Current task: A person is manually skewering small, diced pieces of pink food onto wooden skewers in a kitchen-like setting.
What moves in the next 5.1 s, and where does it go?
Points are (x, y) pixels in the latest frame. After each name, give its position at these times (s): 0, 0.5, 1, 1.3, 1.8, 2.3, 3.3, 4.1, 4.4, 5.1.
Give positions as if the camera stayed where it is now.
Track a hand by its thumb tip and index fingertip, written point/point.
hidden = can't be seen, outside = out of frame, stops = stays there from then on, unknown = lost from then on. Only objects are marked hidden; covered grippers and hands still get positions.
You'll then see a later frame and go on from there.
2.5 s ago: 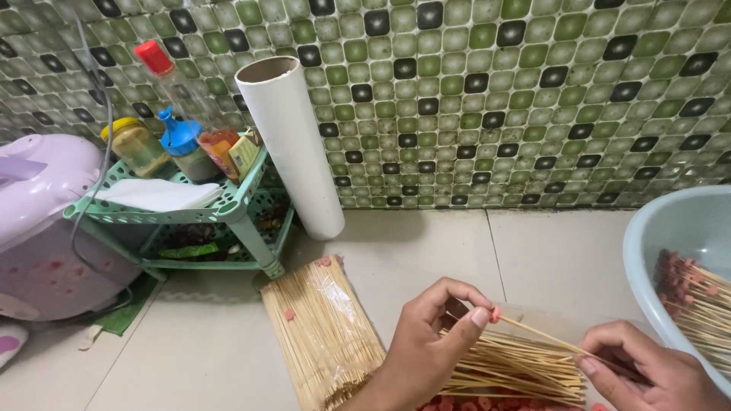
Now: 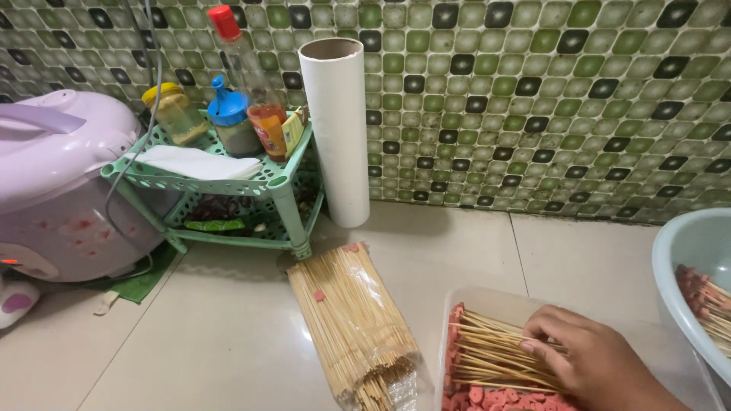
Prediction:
wooden skewer: hidden hidden (579, 342) (578, 395) (575, 384) (573, 386) (592, 355) (585, 354) (587, 355) (590, 358)
diced pink food piece: hidden hidden hidden hidden hidden hidden (535, 333) (518, 307) (524, 309) (526, 313)
right hand: (528, 344)/(530, 346) (522, 350)/(529, 353) (586, 356)/(572, 363) (584, 404)/(565, 396) (586, 394)/(573, 393) (588, 396)/(573, 386) (606, 367)/(590, 352) (596, 368)/(581, 370) stops

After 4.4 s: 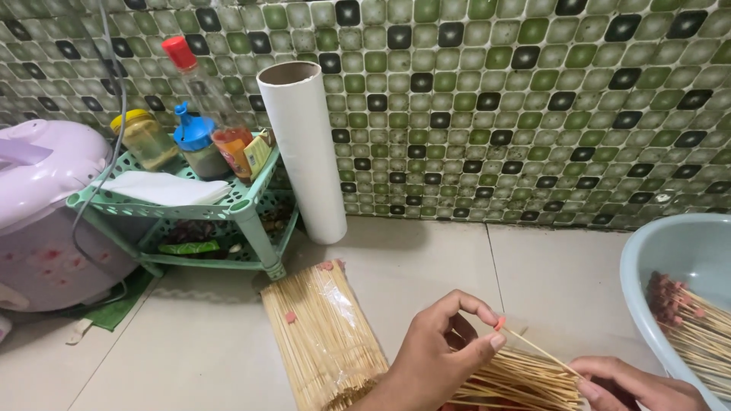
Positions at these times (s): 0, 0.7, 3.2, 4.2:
left hand: (500, 334)/(494, 327) (498, 329)/(498, 330) outside (453, 345)/(448, 340)
right hand: (579, 380)/(565, 382) (580, 383)/(562, 387) (515, 347)/(498, 336) (492, 367)/(486, 354)

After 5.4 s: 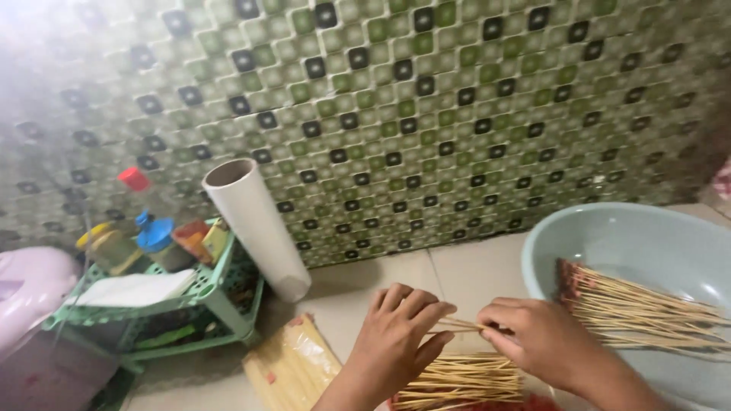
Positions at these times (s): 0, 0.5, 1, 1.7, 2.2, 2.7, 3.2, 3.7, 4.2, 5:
bunch of pink-tipped skewers: (477, 328) (649, 285) (637, 284) (626, 286) (623, 288) hidden hidden hidden hidden hidden
left hand: (454, 333)/(453, 310) (599, 280)/(583, 239) (558, 283)/(555, 277) (571, 290)/(556, 305) (573, 289)/(557, 311) (587, 261)/(581, 259) (433, 323)/(445, 317) (410, 351)/(431, 337) (404, 346)/(424, 337) (398, 341)/(415, 325)
right hand: (484, 333)/(482, 334) (657, 291)/(658, 306) (652, 287)/(654, 298) (647, 297)/(653, 296) (647, 292)/(640, 300) (626, 254)/(620, 256) (510, 310)/(494, 302) (459, 378)/(450, 371) (458, 388)/(459, 375) (458, 379)/(461, 376)

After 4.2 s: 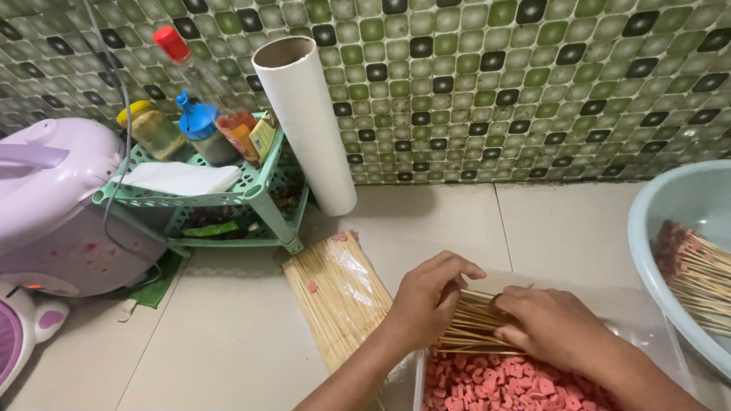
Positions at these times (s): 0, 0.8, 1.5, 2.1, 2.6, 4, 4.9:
bunch of pink-tipped skewers: hidden (498, 306) (513, 299) (580, 300) outside outside outside
left hand: (455, 285)/(481, 280) (449, 279)/(473, 266) (444, 245)/(465, 232) (513, 242)/(552, 219) (671, 223)/(707, 207) outside (725, 241)/(730, 251)
right hand: (499, 333)/(501, 320) (501, 325)/(504, 322) (511, 305)/(501, 298) (583, 309)/(561, 297) outside/(725, 288) outside outside

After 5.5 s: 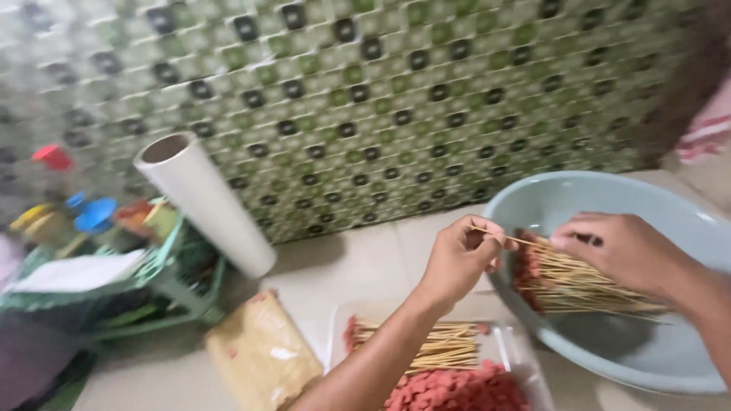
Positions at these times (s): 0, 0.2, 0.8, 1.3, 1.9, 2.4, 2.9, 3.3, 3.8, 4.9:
bare wooden skewer: (532, 244) (482, 259) outside hidden hidden hidden hidden hidden hidden outside
wooden skewer with pink piece: hidden hidden (563, 281) (563, 281) (617, 275) hidden hidden hidden hidden hidden
left hand: (499, 237)/(501, 238) (443, 253)/(442, 256) (379, 405)/(381, 407) (444, 366)/(445, 357) (556, 284)/(546, 289) (531, 248)/(547, 243) (537, 257)/(545, 247) (541, 259)/(545, 247) (504, 257)/(522, 242) (362, 313)/(378, 305)
right hand: (556, 243)/(552, 247) (510, 272)/(506, 279) (455, 410)/outside (592, 263)/(582, 259) (622, 288)/(594, 289) (591, 287)/(593, 289) (588, 279)/(578, 285) (588, 283)/(575, 281) (557, 238)/(552, 229) (414, 366)/(412, 348)

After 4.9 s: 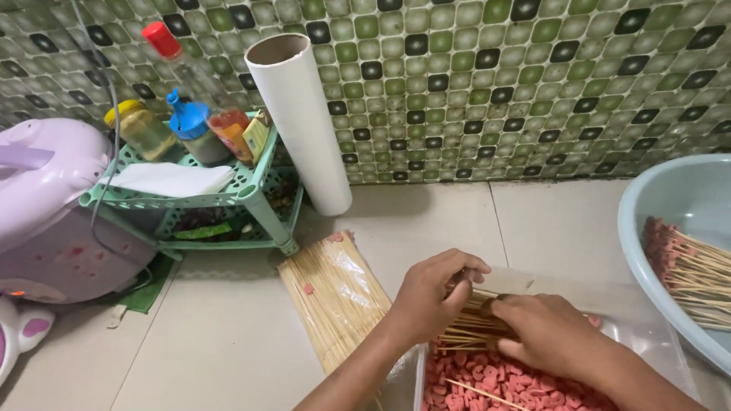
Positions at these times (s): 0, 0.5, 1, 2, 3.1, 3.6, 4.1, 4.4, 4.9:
bunch of pink-tipped skewers: hidden hidden (498, 308) (512, 310) outside outside outside (721, 250) (723, 245)
left hand: (466, 280)/(487, 275) (466, 280)/(487, 276) (465, 280)/(486, 276) (442, 243)/(470, 242) outside outside (676, 222)/(689, 194) (667, 230)/(696, 196) (669, 232)/(700, 198)
right hand: (498, 344)/(496, 325) (500, 344)/(501, 329) (502, 342)/(506, 339) (503, 318)/(515, 337) outside outside (716, 237)/outside (730, 246)/(728, 253) outside/(700, 245)

